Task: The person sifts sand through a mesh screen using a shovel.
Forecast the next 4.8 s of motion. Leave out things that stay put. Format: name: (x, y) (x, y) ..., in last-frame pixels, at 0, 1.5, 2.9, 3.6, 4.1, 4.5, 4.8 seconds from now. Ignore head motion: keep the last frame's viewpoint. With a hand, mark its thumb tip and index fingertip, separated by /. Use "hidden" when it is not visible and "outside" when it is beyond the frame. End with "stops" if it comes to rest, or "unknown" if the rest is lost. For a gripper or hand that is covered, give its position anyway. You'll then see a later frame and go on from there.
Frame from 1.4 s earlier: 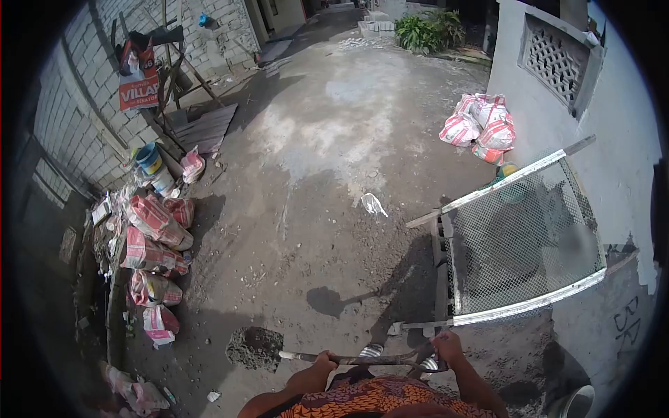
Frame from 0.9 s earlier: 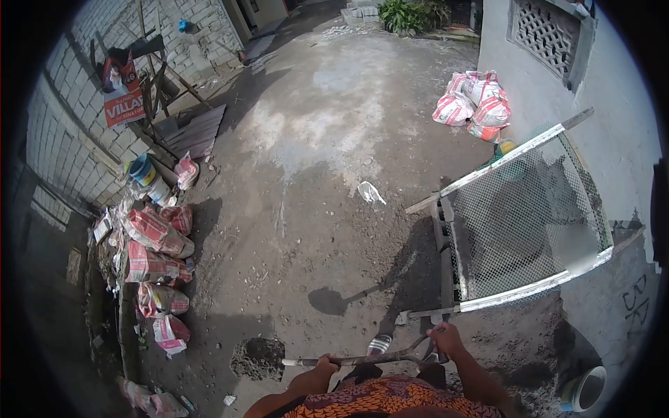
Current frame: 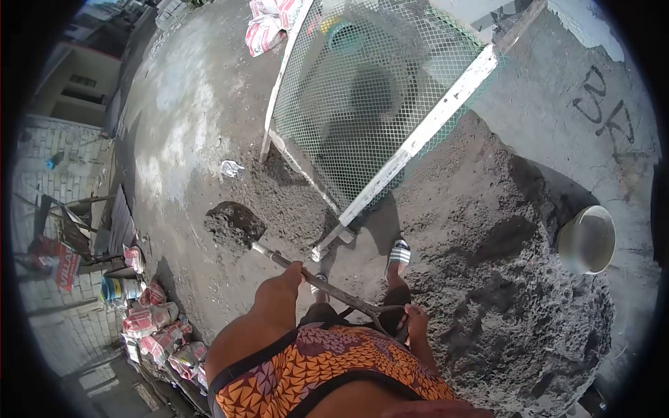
metal shovel with D-handle: (287, 265) (401, 95) (464, 93) (420, 107) (375, 67) (400, 96) (409, 117)
left hand: (300, 261)/(299, 264) (412, 86)/(403, 91) (490, 91)/(479, 95) (441, 111)/(426, 118) (393, 63)/(375, 74) (420, 90)/(408, 99) (433, 117)/(428, 127)
right hand: (407, 304)/(407, 308) (536, 246)/(528, 247) (601, 222)/(593, 219) (532, 190)/(524, 191) (525, 191)/(519, 189) (521, 181)/(516, 181) (509, 154)/(505, 155)

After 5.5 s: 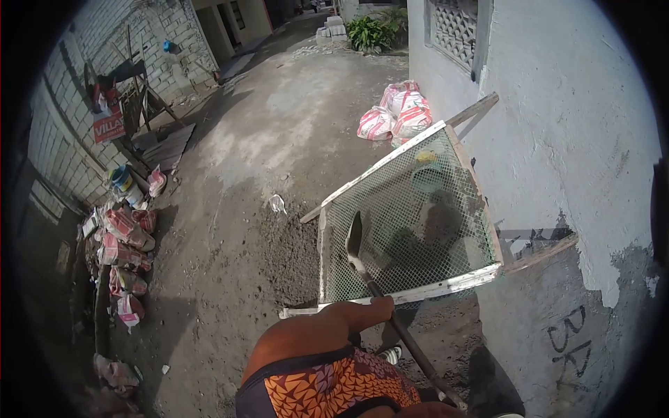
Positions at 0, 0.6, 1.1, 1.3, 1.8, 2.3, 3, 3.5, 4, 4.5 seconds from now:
metal shovel with D-handle: (376, 293) (331, 291) (256, 353) (218, 347) (188, 369) (179, 370) (204, 359) (197, 413) (179, 375) (196, 357)
left hand: (390, 300)/(390, 304) (338, 309)/(334, 314) (294, 334)/(285, 334) (260, 340)/(253, 337) (206, 382)/(205, 378) (185, 373)/(187, 370) (204, 353)/(205, 352) outside (180, 371)/(182, 371) (196, 349)/(197, 349)
right hand: (443, 364)/(441, 363) (339, 381)/(340, 379) (215, 415)/outside (168, 376)/(174, 381) (139, 326)/(142, 325) (143, 312)/(145, 309) (161, 318)/(161, 316) (175, 374)/(173, 371) (154, 322)/(156, 317) (161, 317)/(162, 315)

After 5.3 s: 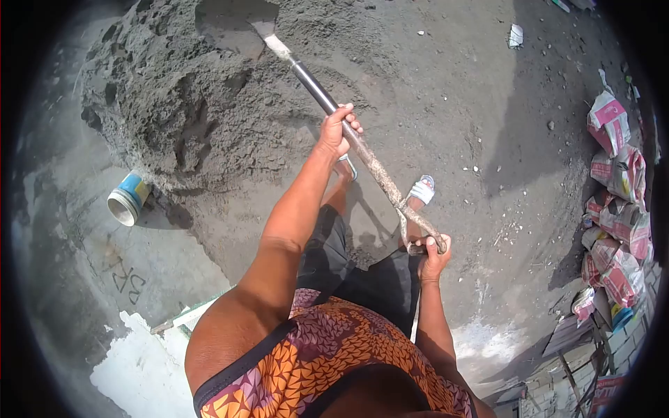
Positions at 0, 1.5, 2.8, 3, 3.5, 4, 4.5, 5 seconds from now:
metal shovel with D-handle: (332, 111) (348, 173) (235, 129) (323, 172) (356, 214) (259, 154) (269, 179) (355, 225)
left hand: (350, 105)/(346, 109) (357, 157)/(353, 162) (227, 97)/(229, 104) (337, 163)/(334, 166) (373, 210)/(371, 213) (269, 124)/(267, 129) (276, 167)/(277, 168) (373, 225)/(371, 230)
right hand: (432, 237)/(435, 238) (450, 286)/(451, 286) (328, 228)/(334, 221) (419, 282)/(425, 279) (405, 300)/(401, 307) (302, 232)/(311, 235) (391, 275)/(398, 268) (407, 307)/(405, 313)

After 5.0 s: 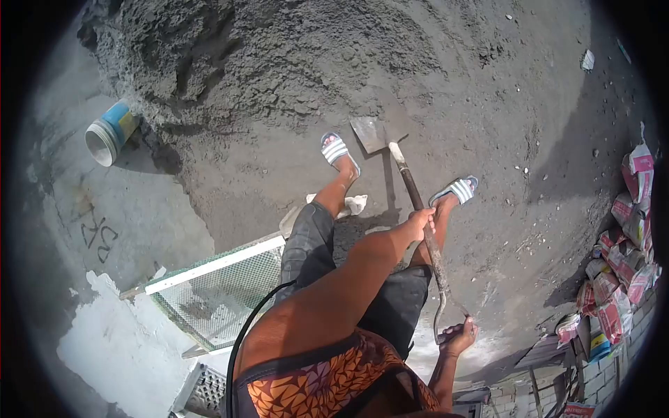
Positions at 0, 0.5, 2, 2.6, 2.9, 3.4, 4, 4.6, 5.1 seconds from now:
metal shovel with D-handle: (418, 205) (309, 104) (315, 136) (317, 177) (427, 228) (283, 153) (399, 198) (319, 142) (142, 88)
left hand: (435, 208)/(430, 214) (333, 101)/(331, 105) (332, 125)/(331, 129) (331, 156)/(336, 168) (449, 229)/(446, 236) (300, 135)/(299, 140) (414, 186)/(412, 195) (340, 136)/(337, 140) (156, 68)/(153, 81)
right hand: (471, 318)/(466, 324) (430, 236)/(419, 246) (415, 241)/(407, 251) (478, 266)/(474, 272) (505, 345)/(499, 353) (414, 230)/(403, 242) (508, 303)/(504, 308) (402, 248)/(396, 257) (356, 160)/(348, 171)

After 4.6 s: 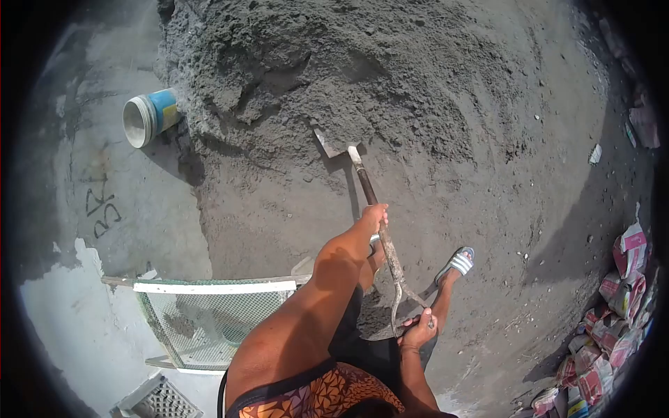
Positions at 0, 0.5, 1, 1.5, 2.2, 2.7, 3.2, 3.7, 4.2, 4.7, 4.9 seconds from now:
metal shovel with D-handle: (374, 207) (277, 99) (467, 301) (414, 165) (494, 263) (475, 239) (489, 86) (502, 281) (497, 130) hidden hidden
left hand: (387, 205)/(384, 208) (288, 85)/(270, 94) (479, 304)/(471, 308) (422, 167)/(420, 168) (504, 262)/(498, 263) (477, 243)/(475, 246) (471, 66)/(467, 71) (508, 288)/(502, 289) (494, 128)/(491, 131) unknown
right hand: (431, 309)/(422, 316) (435, 233)/(427, 240) (499, 401)/(492, 405) (481, 288)/(472, 297) (508, 374)/(501, 378) (502, 338)/(493, 346) (495, 243)/(504, 245) (506, 385)/(497, 390) (545, 231)/(536, 240) (570, 233)/(591, 234) (616, 249)/(632, 233)

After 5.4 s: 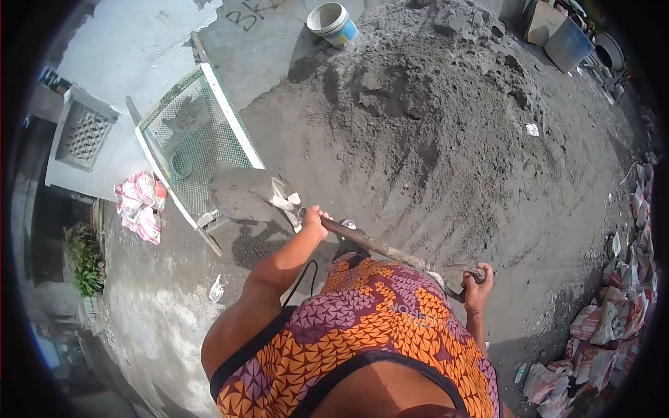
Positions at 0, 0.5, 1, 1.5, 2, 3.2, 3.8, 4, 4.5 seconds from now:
metal shovel with D-handle: (329, 225) (303, 276) (259, 277) (259, 267) (278, 218) (339, 103) (345, 86) (348, 72) (350, 62)
left hand: (317, 205)/(317, 210) (290, 286)/(294, 288) (251, 279)/(255, 280) (253, 269)/(259, 268) (268, 214)/(270, 217) (350, 110)/(346, 111) (354, 100)/(352, 100) (358, 83)/(357, 83) (361, 78)/(360, 77)
right hand: (468, 274)/(477, 265) (365, 165)/(368, 162) (314, 167)/(325, 173) (335, 179)/(342, 185) (393, 187)/(398, 192) (335, 154)/(326, 160) (316, 106)/(308, 109) (328, 98)/(320, 100) (352, 80)/(347, 86)

